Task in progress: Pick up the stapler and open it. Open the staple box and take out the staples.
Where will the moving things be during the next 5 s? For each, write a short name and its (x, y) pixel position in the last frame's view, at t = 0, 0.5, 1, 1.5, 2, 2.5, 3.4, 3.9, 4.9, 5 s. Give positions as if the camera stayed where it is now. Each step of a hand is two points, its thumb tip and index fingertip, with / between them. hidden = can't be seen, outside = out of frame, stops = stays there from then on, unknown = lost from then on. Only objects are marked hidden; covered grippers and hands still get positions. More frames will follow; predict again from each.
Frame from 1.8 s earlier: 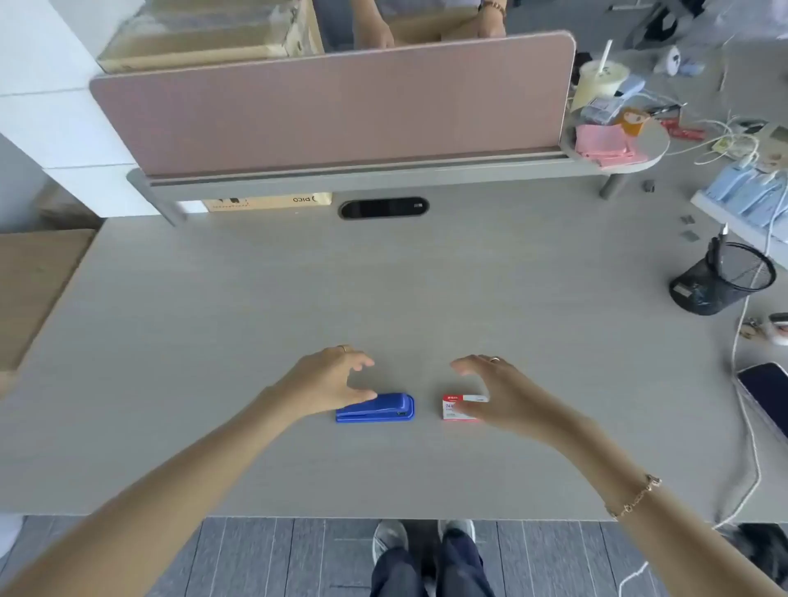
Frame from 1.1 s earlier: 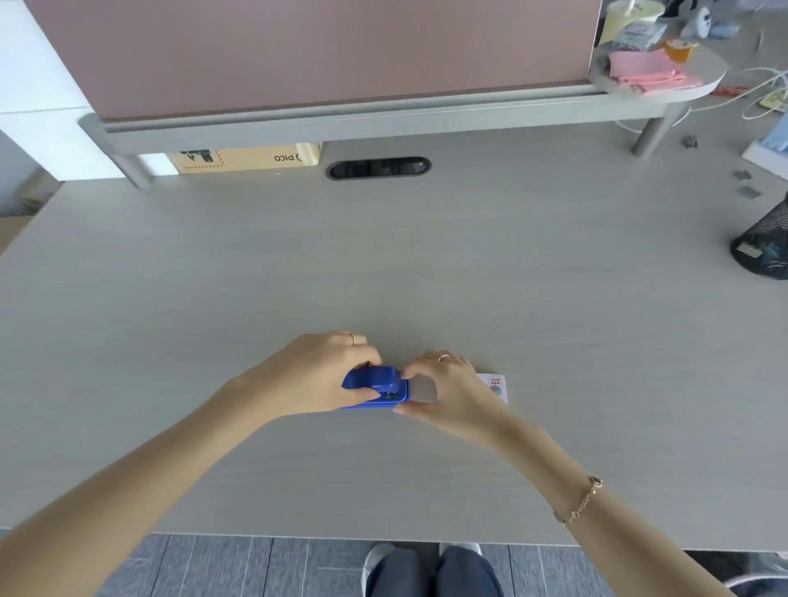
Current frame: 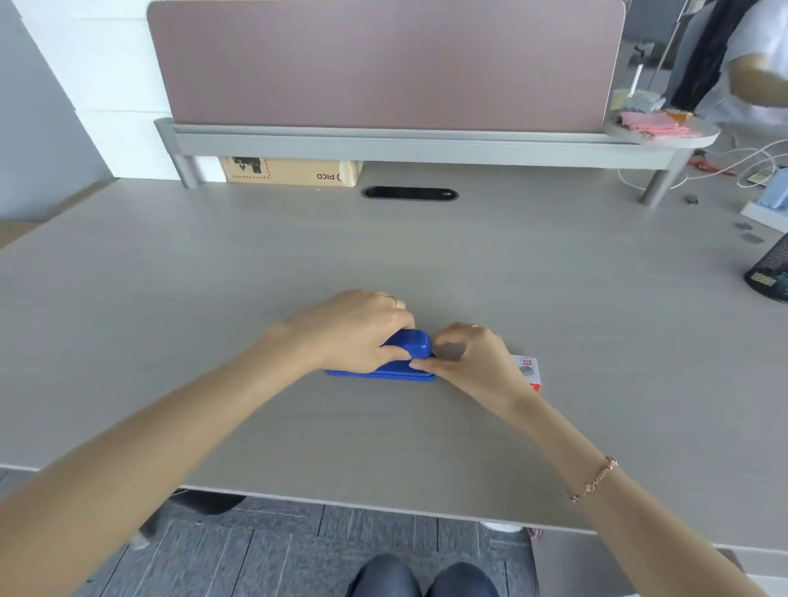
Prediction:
blue stapler: (392, 359) (384, 353) (358, 377) (329, 392) (315, 402) (306, 406) (298, 510) stops
red and white staple box: (527, 372) (527, 372) (527, 372) (527, 372) (527, 372) (527, 372) (505, 371) (509, 369) (517, 373) (517, 374)
left hand: (412, 345)/(401, 336) (410, 335)/(403, 324) (380, 319)/(379, 306) (345, 310)/(345, 294) (300, 309)/(302, 293) (266, 351)/(263, 341) (407, 355)/(410, 329) (490, 379)/(479, 352) (491, 384)/(475, 360) (492, 385)/(474, 360)
right hand: (413, 361)/(423, 361) (415, 355)/(417, 352) (417, 356)/(416, 342) (416, 357)/(419, 344) (418, 355)/(419, 351) (419, 357)/(418, 353) (500, 378)/(503, 341) (525, 380)/(526, 348) (538, 385)/(537, 358) (538, 385)/(537, 359)

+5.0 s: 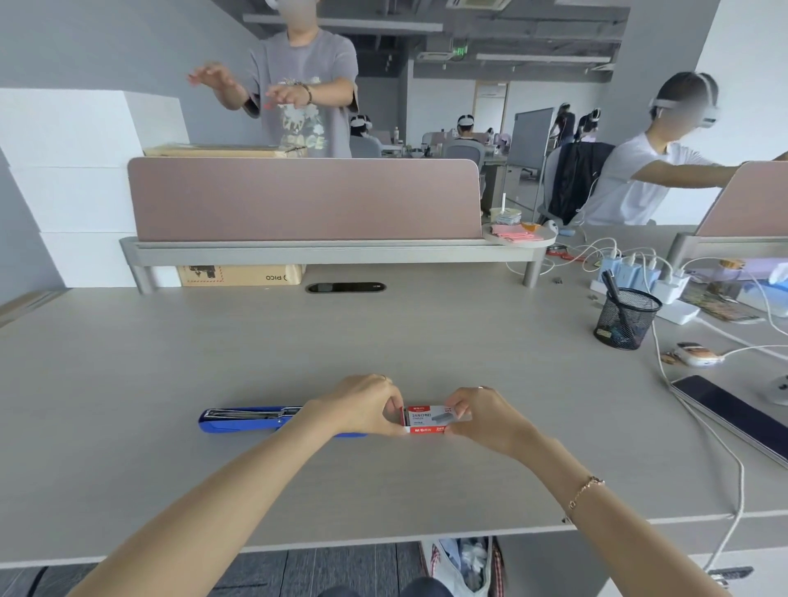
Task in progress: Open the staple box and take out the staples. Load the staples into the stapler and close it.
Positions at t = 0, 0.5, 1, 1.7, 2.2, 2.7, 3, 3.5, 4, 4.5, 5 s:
red and white staple box: (432, 420) (433, 420) (434, 420) (436, 420) (434, 419) (431, 419) (454, 417) stops
strip of metal staples: hidden hidden hidden hidden hidden (387, 404) (388, 395) (370, 404) (347, 397) (343, 406) (343, 410)
left hand: (412, 430)/(399, 413) (394, 429)/(389, 415) (392, 428)/(391, 404) (394, 424)/(396, 408) (401, 402)/(391, 405) (385, 389)/(378, 394) (381, 380)/(377, 389) (358, 391)/(352, 398) (339, 404)/(336, 400) stops
right hand: (448, 427)/(447, 407) (456, 426)/(453, 408) (454, 427)/(457, 408) (453, 427)/(457, 408) (455, 429)/(458, 410) (444, 425)/(452, 395) (397, 409)/(406, 390) (375, 403)/(377, 395) (359, 398)/(360, 389) (354, 407)/(356, 405) (356, 412)/(358, 408)

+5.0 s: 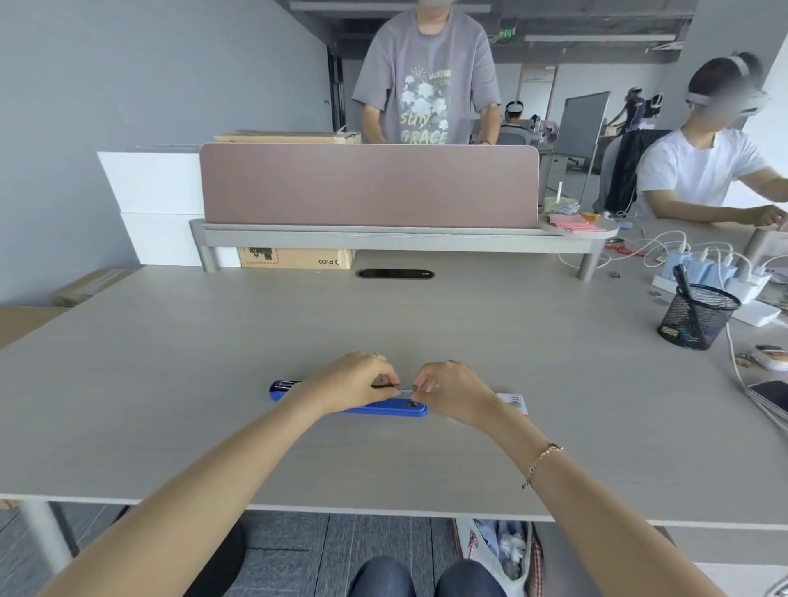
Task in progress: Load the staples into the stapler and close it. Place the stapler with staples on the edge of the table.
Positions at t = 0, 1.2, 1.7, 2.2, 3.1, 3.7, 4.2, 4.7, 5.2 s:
blue stapler: (374, 406) (336, 400) (344, 396) (366, 390) (396, 389) (390, 388) (388, 390) (373, 407) (382, 382)
left hand: (398, 387)/(398, 385) (289, 404)/(292, 391) (314, 362)/(321, 343) (377, 364)/(384, 347) (395, 391)/(400, 374) (376, 394)/(380, 380) (376, 397)/(382, 387) (368, 401)/(373, 388) (364, 401)/(369, 389)
right hand: (417, 392)/(417, 389) (415, 409)/(417, 394) (415, 411)/(413, 400) (416, 412)/(419, 406) (418, 408)/(423, 399) (407, 383)/(411, 377) (413, 393)/(426, 396) (414, 402)/(421, 384) (411, 409)/(421, 404)

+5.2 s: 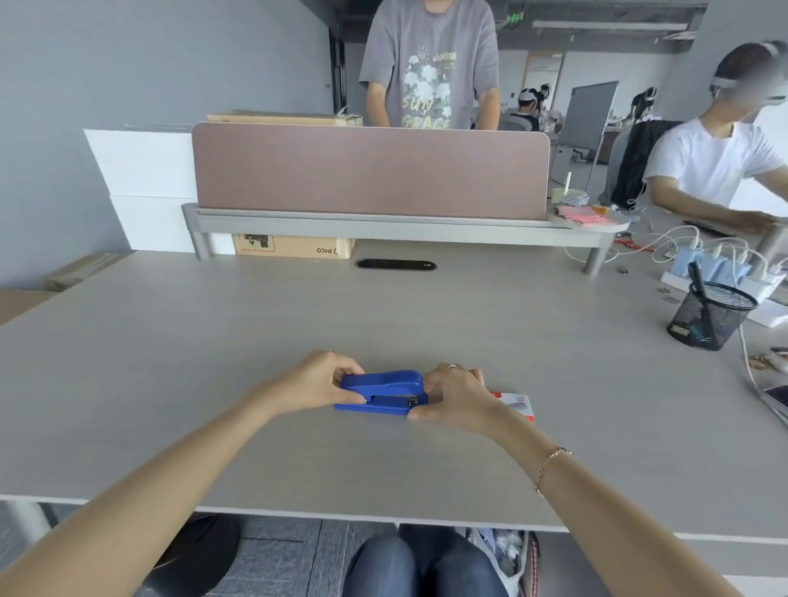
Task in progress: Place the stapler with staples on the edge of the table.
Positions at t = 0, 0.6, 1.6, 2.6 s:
blue stapler: (383, 393) (399, 326) (416, 266) (416, 265)
left hand: (361, 400)/(367, 387) (381, 333)/(386, 323) (404, 270)/(406, 264) (406, 272)/(407, 265)
right hand: (411, 409)/(421, 403) (421, 337)/(428, 331) (434, 273)/(436, 270) (432, 275)/(438, 268)

